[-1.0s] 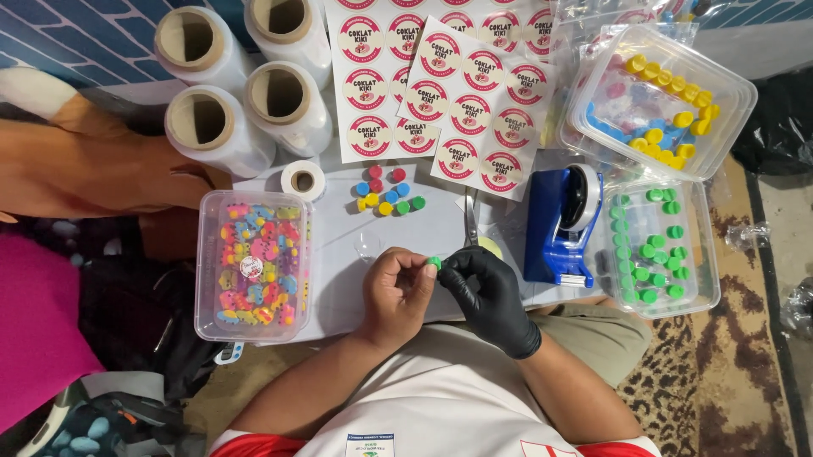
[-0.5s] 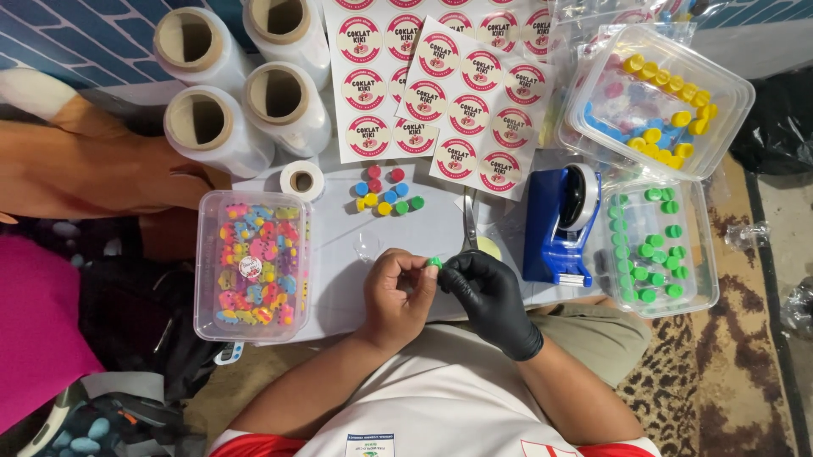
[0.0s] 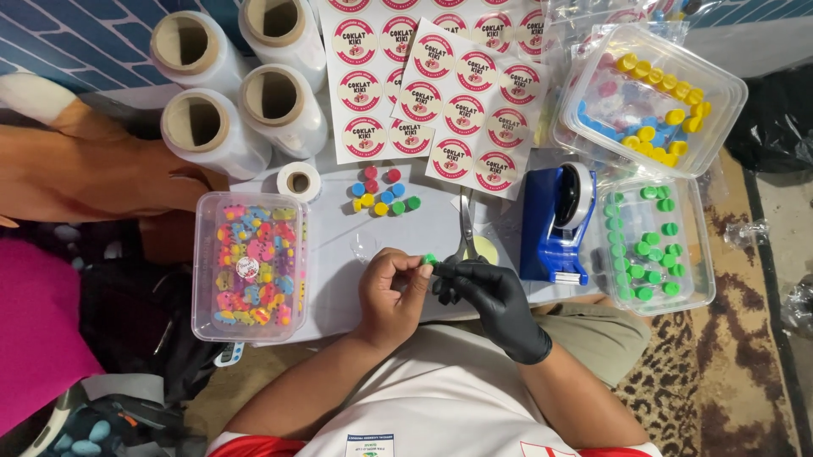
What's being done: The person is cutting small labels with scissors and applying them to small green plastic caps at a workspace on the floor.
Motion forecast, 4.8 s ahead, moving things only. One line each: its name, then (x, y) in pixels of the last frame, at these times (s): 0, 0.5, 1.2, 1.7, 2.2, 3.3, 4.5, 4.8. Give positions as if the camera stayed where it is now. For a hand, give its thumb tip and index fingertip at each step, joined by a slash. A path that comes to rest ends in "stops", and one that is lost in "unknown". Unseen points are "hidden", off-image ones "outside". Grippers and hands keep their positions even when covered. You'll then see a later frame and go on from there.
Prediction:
right hand: (453, 278)/(442, 277) (454, 295)/(440, 270) (471, 294)/(444, 268) (444, 281)/(448, 267) (438, 276)/(445, 262) (445, 274)/(449, 269) (444, 275)/(434, 270) (449, 287)/(435, 267)

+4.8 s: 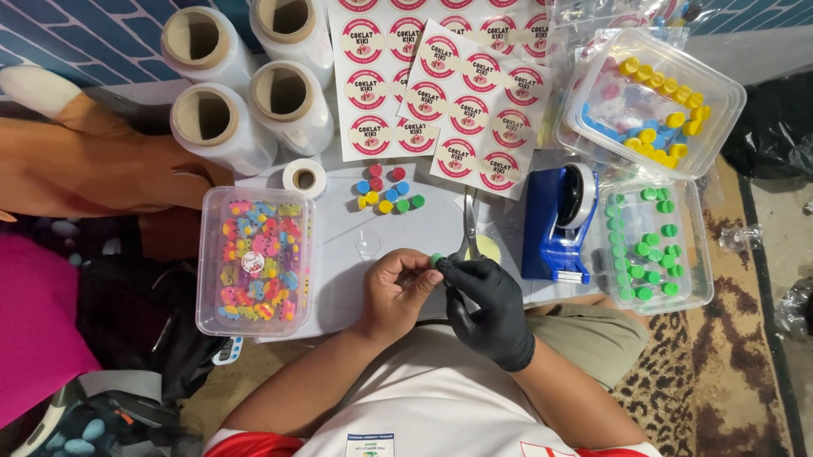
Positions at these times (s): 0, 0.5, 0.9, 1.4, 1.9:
small green plastic cap: (436, 260) (437, 265) (437, 269) (440, 269) (444, 278)
right hand: (451, 286)/(438, 266) (459, 274)/(452, 270) (442, 269)/(441, 264) (444, 274)/(443, 261) (441, 280)/(438, 266)

